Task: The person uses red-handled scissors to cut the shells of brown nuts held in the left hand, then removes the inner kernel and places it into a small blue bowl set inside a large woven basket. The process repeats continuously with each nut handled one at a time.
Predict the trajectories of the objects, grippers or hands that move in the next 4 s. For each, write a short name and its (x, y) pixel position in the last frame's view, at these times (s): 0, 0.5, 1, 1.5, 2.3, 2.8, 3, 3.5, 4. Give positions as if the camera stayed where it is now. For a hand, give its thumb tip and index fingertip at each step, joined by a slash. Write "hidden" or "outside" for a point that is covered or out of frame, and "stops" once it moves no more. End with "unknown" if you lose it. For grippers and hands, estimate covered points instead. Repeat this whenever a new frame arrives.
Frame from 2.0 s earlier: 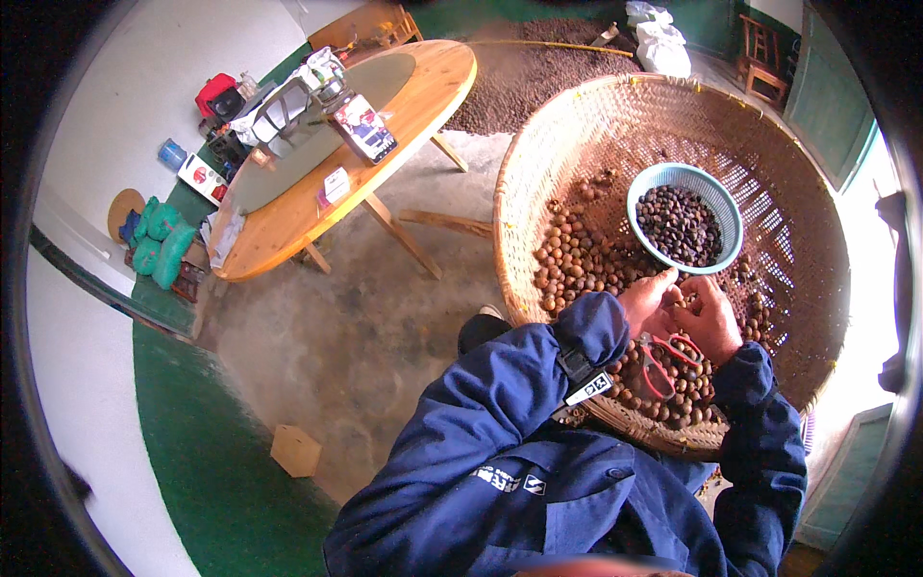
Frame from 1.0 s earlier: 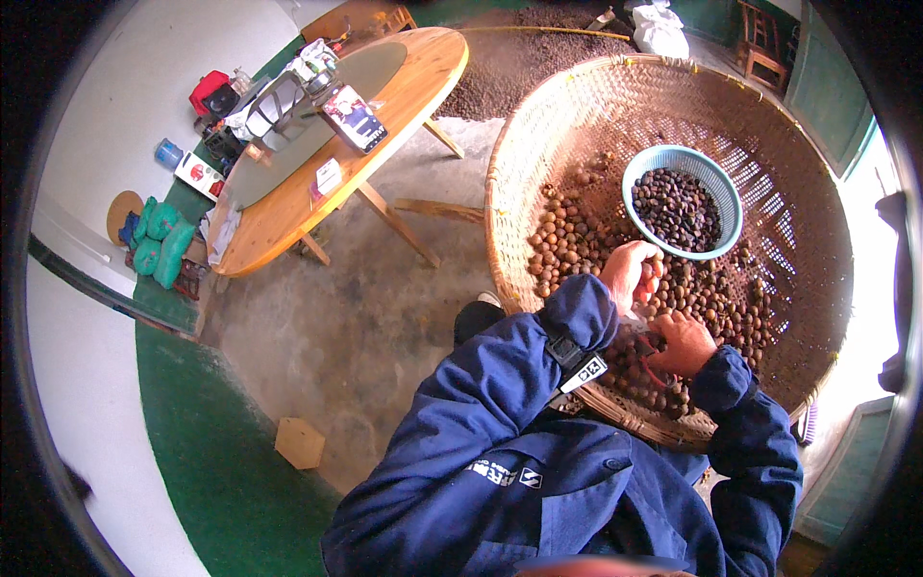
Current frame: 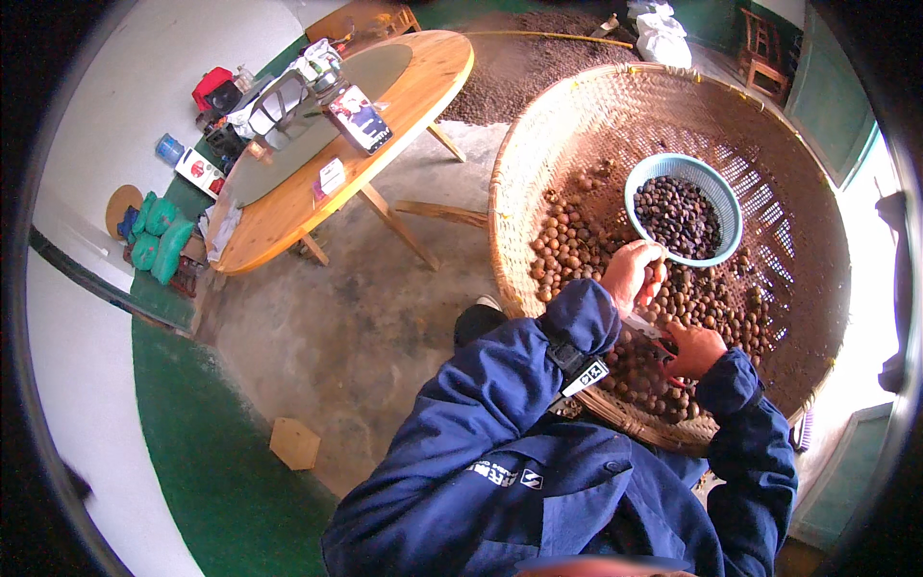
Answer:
red-handled scissors: (653, 336) (676, 317) (679, 292) (678, 293) stops
brown nut: (659, 252) (665, 245) (638, 244) (641, 251) (655, 250) (652, 249) (653, 248) (654, 250) (644, 246)
left hand: (656, 249)/(665, 256) (657, 242)/(666, 249) (629, 231)/(649, 261) (636, 236)/(653, 260) (648, 242)/(658, 267) (653, 249)/(654, 262) (653, 250)/(655, 263) (652, 252)/(658, 266) (639, 241)/(645, 272)
right hand: (669, 365)/(671, 336) (675, 337)/(676, 323) (664, 336)/(680, 287) (660, 334)/(679, 290) (667, 336)/(671, 295) (664, 336)/(665, 299) (664, 336)/(665, 299) (664, 337)/(668, 298) (665, 336)/(666, 305)

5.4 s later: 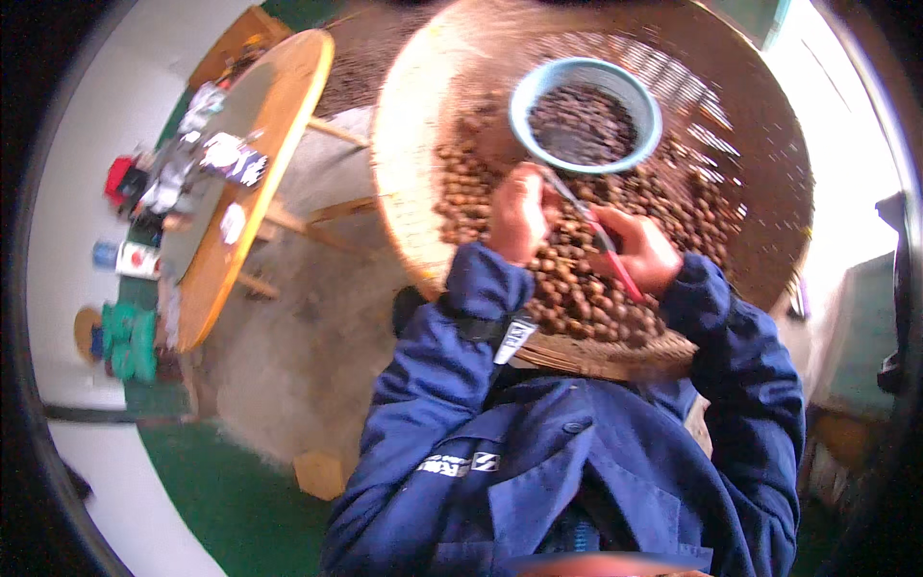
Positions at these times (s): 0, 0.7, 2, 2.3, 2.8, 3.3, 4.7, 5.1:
red-handled scissors: (591, 224) (588, 221) (590, 221) (591, 224) (581, 232) (583, 270) stops
brown nut: (538, 175) (529, 177) (537, 179) (537, 180) (539, 185) (595, 203) (606, 218) (589, 202)
left hand: (531, 168)/(548, 185) (510, 160)/(533, 196) (524, 165)/(544, 205) (522, 166)/(541, 210) (520, 164)/(539, 207) (585, 197)/(593, 223) (590, 220)/(599, 235) (586, 205)/(593, 208)
right hand: (599, 261)/(591, 227) (596, 263)/(591, 223) (594, 262)/(587, 217) (593, 268)/(585, 223) (591, 257)/(598, 233) (604, 225)/(595, 213) (618, 217)/(612, 226) (617, 213)/(607, 213)

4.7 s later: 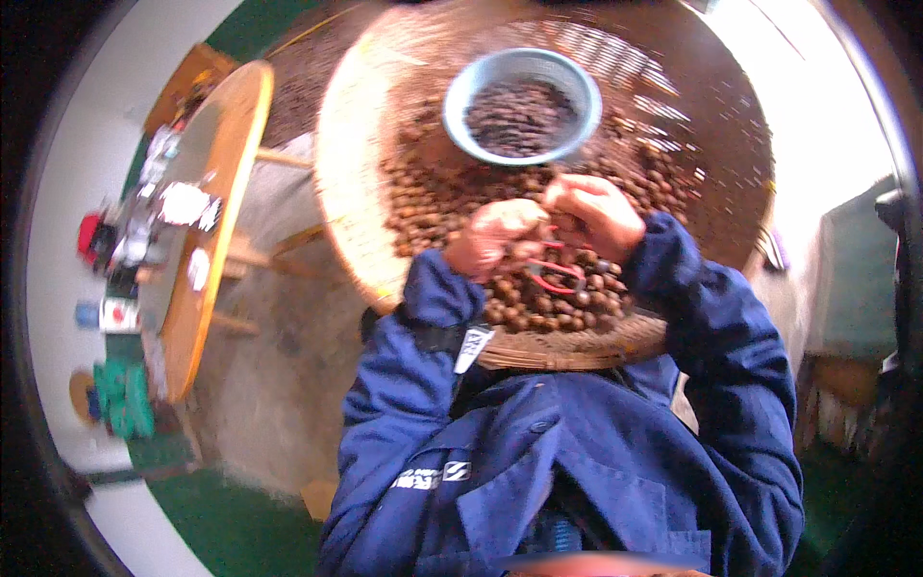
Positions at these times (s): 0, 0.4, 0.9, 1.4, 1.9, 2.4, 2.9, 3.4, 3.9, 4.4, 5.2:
brown nut: (547, 209) (525, 196) (539, 198) (543, 198) (547, 201) (548, 197) (549, 204) (552, 215) (544, 219) (537, 215) (546, 201)
left hand: (529, 214)/(542, 228) (522, 199)/(531, 201) (545, 207)/(553, 209) (542, 203)/(550, 216) (551, 206)/(555, 215) (549, 201)/(555, 210) (550, 207)/(549, 217) (554, 214)/(556, 228) (540, 220)/(539, 243) (529, 210)/(541, 235) (545, 204)/(557, 224)
right hand: (558, 206)/(554, 216) (557, 202)/(546, 204) (548, 213)/(536, 195) (551, 209)/(544, 201) (559, 211)/(550, 201) (558, 210)/(549, 199) (561, 218)/(551, 203) (564, 226)/(550, 212) (554, 228)/(542, 218) (556, 222)/(544, 215) (551, 205)/(546, 207)

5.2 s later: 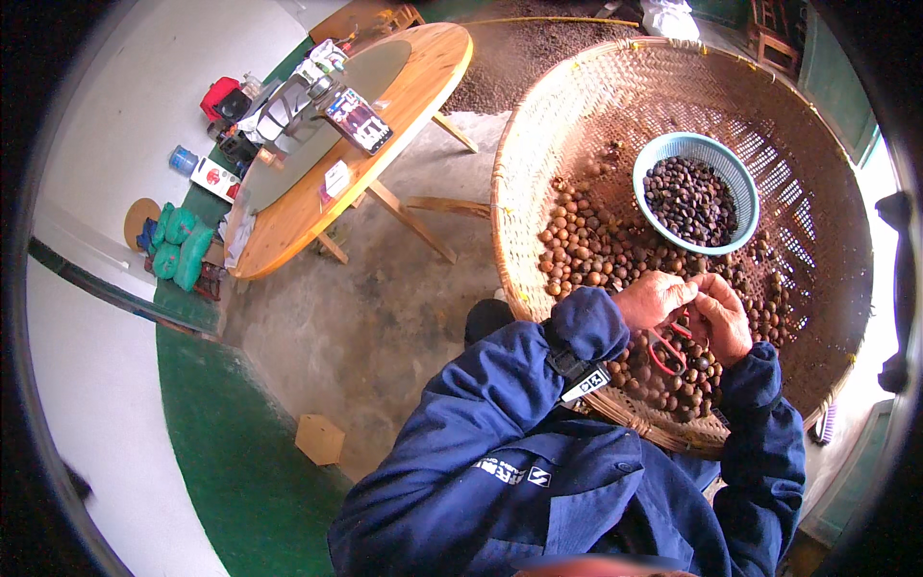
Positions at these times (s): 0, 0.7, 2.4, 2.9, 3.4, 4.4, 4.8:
left hand: (690, 287)/(688, 309) (695, 295)/(680, 304) (688, 277)/(700, 293) (692, 290)/(694, 300) (692, 295)/(689, 308) (690, 305)/(686, 319) (676, 272)/(678, 295)
right hand: (698, 292)/(692, 291) (701, 307)/(692, 294) (698, 292)/(692, 277) (696, 305)/(690, 290) (702, 313)/(691, 294) (709, 302)/(701, 295) (714, 284)/(708, 289)

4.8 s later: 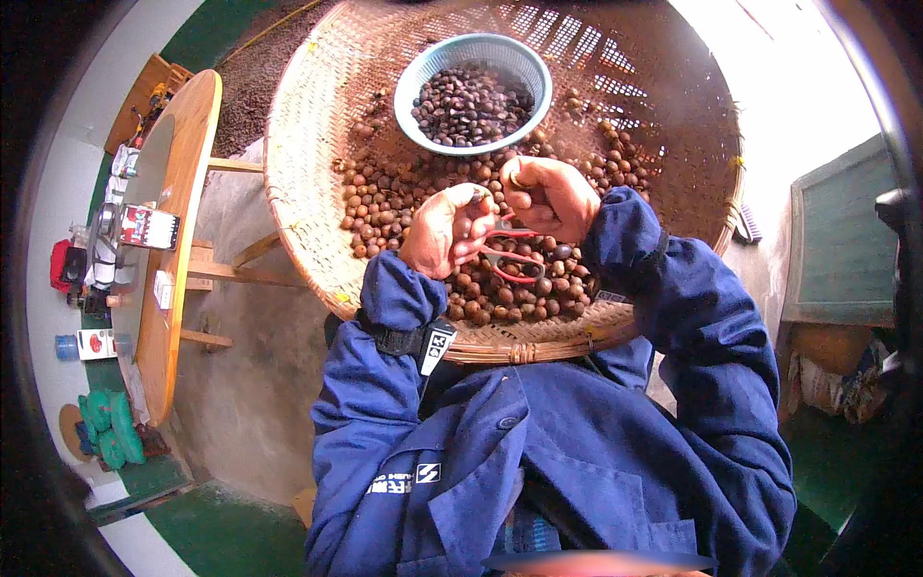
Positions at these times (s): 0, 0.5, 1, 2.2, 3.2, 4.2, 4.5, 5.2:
brown nut: (477, 195) (486, 191) (499, 188) (489, 187) (491, 173) (500, 178) (491, 176) (492, 172)
dark nut kernel: hidden hidden hidden hidden (451, 179) (472, 192) (423, 102) hidden
left hand: (468, 187)/(484, 208) (477, 183)/(496, 200) (494, 187)/(506, 204) (473, 182)/(481, 196) (460, 189)/(444, 178) (478, 191)/(484, 198) (429, 105)/(441, 125) (489, 174)/(504, 186)
right hand: (517, 174)/(513, 183) (494, 206)/(483, 192) (507, 199)/(501, 200) (503, 187)/(494, 183) (505, 175)/(492, 173) (513, 182)/(497, 175) (502, 181)/(489, 178) (501, 187)/(493, 181)

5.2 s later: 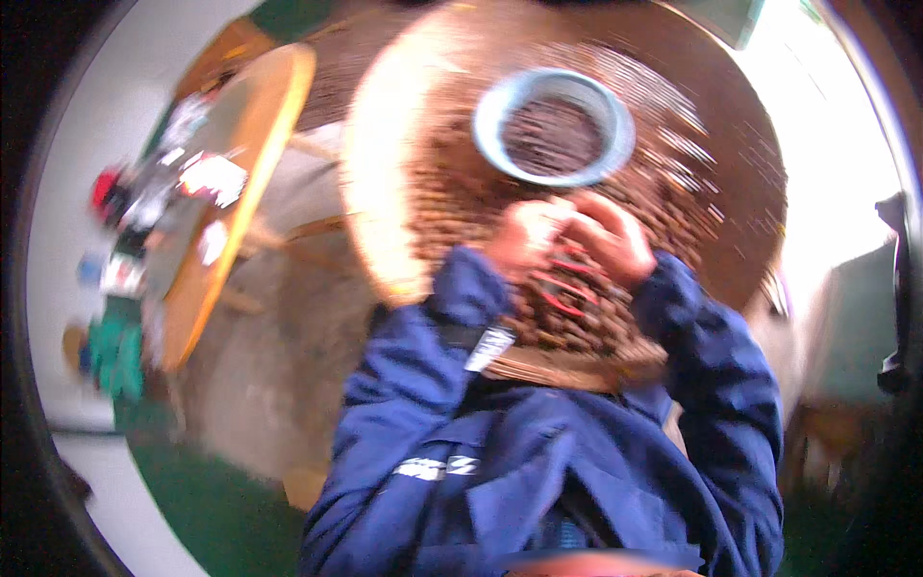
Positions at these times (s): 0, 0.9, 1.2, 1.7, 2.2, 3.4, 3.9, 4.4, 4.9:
brown nut: (564, 206) (577, 219) (570, 220) (575, 217) (578, 223) (575, 224) (555, 212) (557, 206) (575, 215)
left hand: (561, 208)/(572, 221) (573, 219)/(571, 237) (572, 223)/(566, 239) (570, 221)/(569, 232) (574, 226)/(575, 243) (573, 224)/(575, 239) (540, 197)/(553, 218) (541, 197)/(553, 225) (567, 212)/(582, 233)
right hand: (570, 223)/(563, 215) (582, 223)/(577, 225) (579, 226)/(572, 223) (584, 222)/(576, 225) (590, 229)/(579, 229) (584, 229)/(579, 224) (572, 221)/(571, 229) (579, 211)/(574, 220) (577, 226)/(578, 226)

